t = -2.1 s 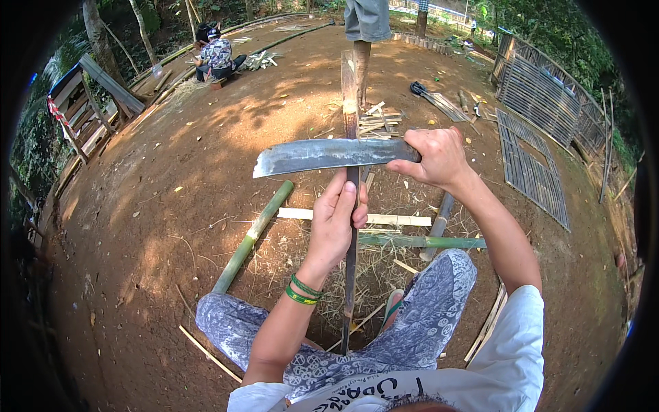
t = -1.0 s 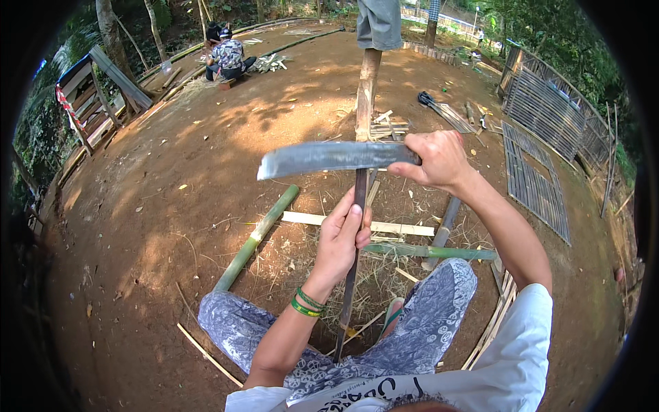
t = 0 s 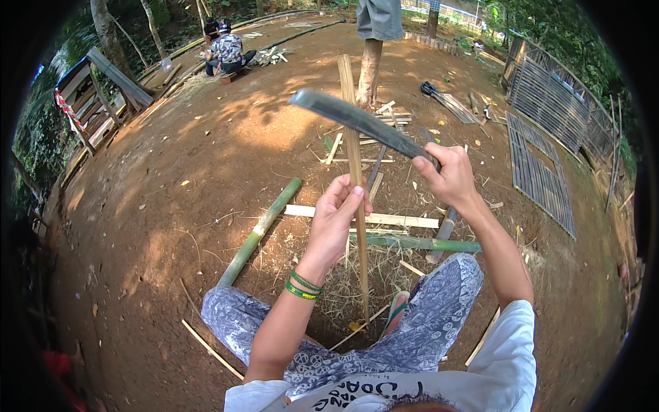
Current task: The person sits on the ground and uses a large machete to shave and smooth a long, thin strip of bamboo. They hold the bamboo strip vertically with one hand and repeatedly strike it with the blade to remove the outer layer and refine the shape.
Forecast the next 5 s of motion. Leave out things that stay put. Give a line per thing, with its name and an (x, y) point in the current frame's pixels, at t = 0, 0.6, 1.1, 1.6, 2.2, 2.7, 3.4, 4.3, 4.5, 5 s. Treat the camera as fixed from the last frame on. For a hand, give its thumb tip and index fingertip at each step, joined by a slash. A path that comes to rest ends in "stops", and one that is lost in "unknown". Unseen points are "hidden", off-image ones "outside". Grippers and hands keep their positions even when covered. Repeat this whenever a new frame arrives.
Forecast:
large machete: (371, 127) (438, 59) (340, 197) (330, 211) (327, 293) (305, 296) (294, 304) (294, 305) (300, 304) (282, 330)
long dark-skinned bamboo strip: (357, 180) (393, 183) (361, 195) (334, 243) (287, 310) (315, 309) (316, 307) (306, 305) (310, 300) (310, 294)
left hand: (359, 186)/(365, 180) (383, 210)/(394, 193) (361, 231)/(366, 208) (333, 247)/(341, 227) (264, 281)/(295, 279) (242, 372)/(290, 355) (269, 373)/(300, 361) (251, 362)/(285, 355) (262, 359)/(293, 352) (255, 350)/(287, 346)
right hand: (408, 162)/(426, 168) (410, 93)/(415, 106) (373, 221)/(399, 214) (357, 232)/(379, 235) (332, 319)/(338, 321) (330, 324)/(335, 339) (330, 337)/(339, 349) (330, 331)/(340, 343) stops

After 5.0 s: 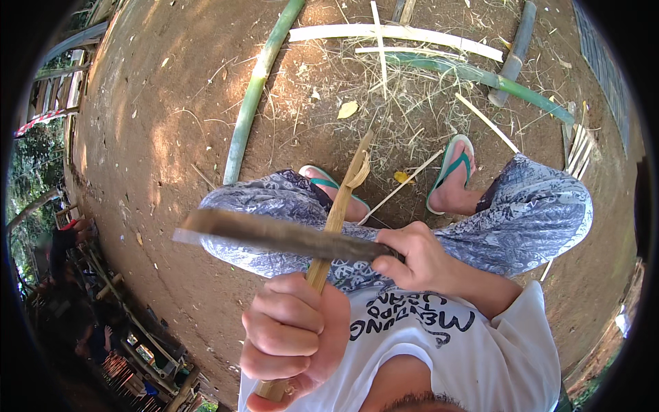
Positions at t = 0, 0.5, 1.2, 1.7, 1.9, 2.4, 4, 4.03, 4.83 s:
large machete: (304, 241) (345, 163) (366, 148) (335, 176) (380, 143) (361, 145) (333, 173) (329, 174) (370, 141)
long dark-skinned bamboo strip: (333, 227) (337, 227) (349, 221) (333, 218) (338, 220) (328, 219) (339, 216) (341, 215) (350, 219)
left hand: (250, 409)/(300, 364) (261, 411)/(307, 362) outside/(318, 368) (254, 408)/(295, 367) (250, 408)/(298, 362) (238, 401)/(280, 365) (319, 364)/(305, 351) (326, 362)/(308, 352) (332, 363)/(312, 351)
right hand: (376, 241)/(388, 242) (386, 192)/(395, 213) (392, 174)/(402, 194) (381, 194)/(390, 211) (394, 161)/(404, 188) (387, 169)/(394, 198) (383, 200)/(390, 214) (385, 195)/(393, 212) (392, 165)/(403, 190)

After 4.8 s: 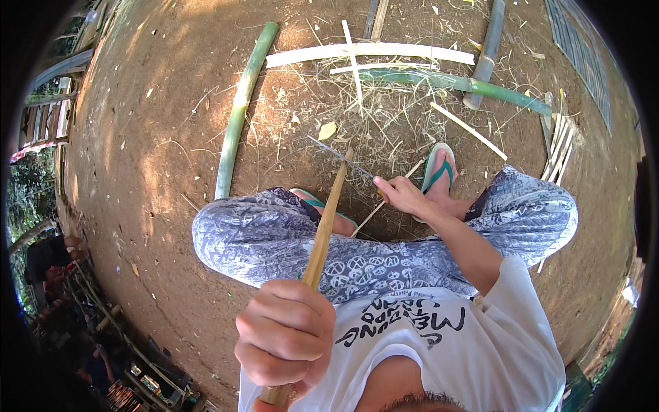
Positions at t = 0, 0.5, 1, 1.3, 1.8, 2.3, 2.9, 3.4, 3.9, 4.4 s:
large machete: (348, 162) (336, 167) (365, 162) (353, 160) (308, 70) hidden (287, 57) (345, 68) (341, 49) (320, 81)
long dark-skinned bamboo strip: (321, 243) (314, 243) (293, 245) (266, 241) (251, 115) (371, 44) (309, 5) (352, 25) (361, 30) (329, 42)
left hand: (317, 372)/(301, 364) (289, 390)/(293, 362) (211, 401)/(260, 359) (164, 373)/(221, 333) unknown
right hand: (372, 183)/(386, 205) (368, 183)/(382, 205) (376, 177)/(389, 203) (368, 181)/(382, 205) (316, 141)/(324, 132) outside (375, 73)/(412, 39) (419, 89)/(460, 60) (430, 77)/(464, 63) (398, 114)/(444, 81)

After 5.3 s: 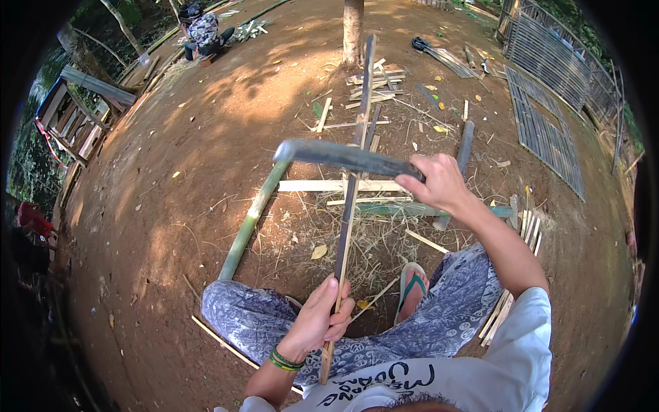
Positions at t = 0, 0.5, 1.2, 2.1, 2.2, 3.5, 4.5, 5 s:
large machete: (358, 161) (352, 195) (371, 182) (391, 119) (370, 136) (367, 125) (405, 116) (473, 100)
long dark-skinned bamboo strip: (350, 198) (356, 203) (367, 206) (363, 200) (368, 200) (372, 188) (376, 202) (363, 210)
left hand: (333, 277)/(348, 297) (330, 290)/(345, 309) (328, 304)/(337, 324) (349, 269)/(363, 267) (354, 263)/(368, 259) (347, 265)/(363, 268) (352, 255)/(374, 261) (351, 241)/(377, 242)
right hand: (392, 190)/(420, 182) (400, 192)/(420, 184) (416, 181)/(429, 174) (389, 184)/(397, 187) (377, 198)/(388, 198) (378, 193)/(382, 194) (395, 166)/(400, 173) (446, 119)/(439, 123)

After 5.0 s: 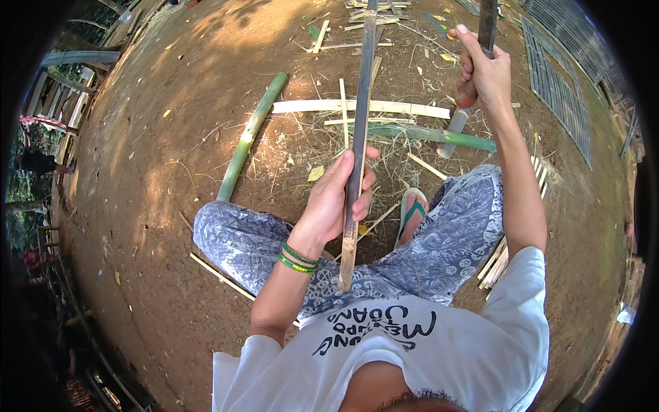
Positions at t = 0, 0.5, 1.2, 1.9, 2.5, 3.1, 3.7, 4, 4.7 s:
large machete: (488, 19) (512, 35) (375, 198) (410, 126) (383, 158) (365, 198) (371, 180) (407, 116) (401, 126)
long dark-skinned bamboo strip: (361, 118) (444, 130) (435, 123) (426, 148) (412, 124) (415, 114) (405, 103) (414, 112) (416, 102)
left hand: (348, 153)/(377, 155) (395, 200)/(415, 192) (409, 202)/(409, 171) (385, 246)/(395, 215) (387, 202)/(404, 185) (387, 207)/(398, 221) (371, 219)/(384, 197) (365, 246)/(378, 221) (357, 253)/(371, 231)
right hand: (457, 31)/(449, 38) (475, 55)/(475, 66) (411, 221)/(441, 205) (446, 169)/(469, 161) (425, 184)/(449, 180) (407, 214)/(441, 194) (414, 196)/(448, 176) (441, 150)/(467, 149) (444, 147)/(465, 141)

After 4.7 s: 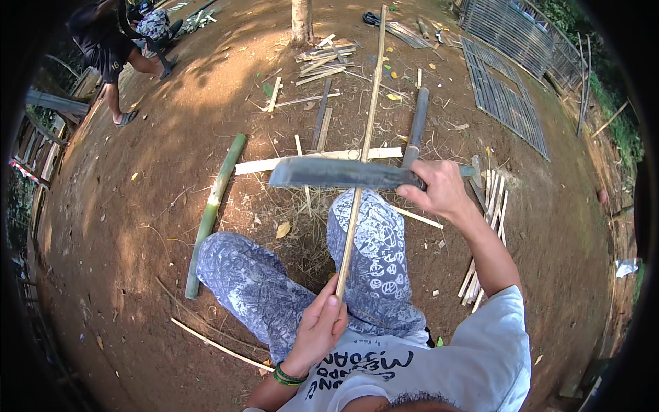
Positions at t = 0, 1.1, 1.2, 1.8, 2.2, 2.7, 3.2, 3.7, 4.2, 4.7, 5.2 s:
large machete: (355, 174) (443, 63) (440, 66) (494, 57) (457, 68) (324, 183) (335, 176) (423, 77) (321, 209) (330, 204) (350, 181)
long dark-skinned bamboo strip: (366, 149) (391, 162) (389, 159) (369, 147) (368, 194) (365, 190) (358, 202) (346, 246) (349, 207) (345, 216) (343, 227)
left hand: (333, 295)/(343, 274) (338, 295)/(335, 273) (336, 294)/(334, 273) (334, 236)/(332, 205) (350, 230)/(349, 210) (359, 205)/(372, 202) (349, 225)/(360, 204) (330, 272)/(345, 254) (336, 222)/(349, 202) (332, 231)/(349, 218) (330, 246)/(338, 219)
right hand: (397, 185)/(416, 175) (408, 115)/(409, 130) (404, 119)/(404, 135) (437, 99)/(432, 113) (411, 120)/(403, 125) (371, 211)/(396, 190) (379, 200)/(412, 182) (439, 116)/(444, 128) (362, 229)/(390, 210) (369, 220)/(402, 197) (389, 188)/(414, 175)

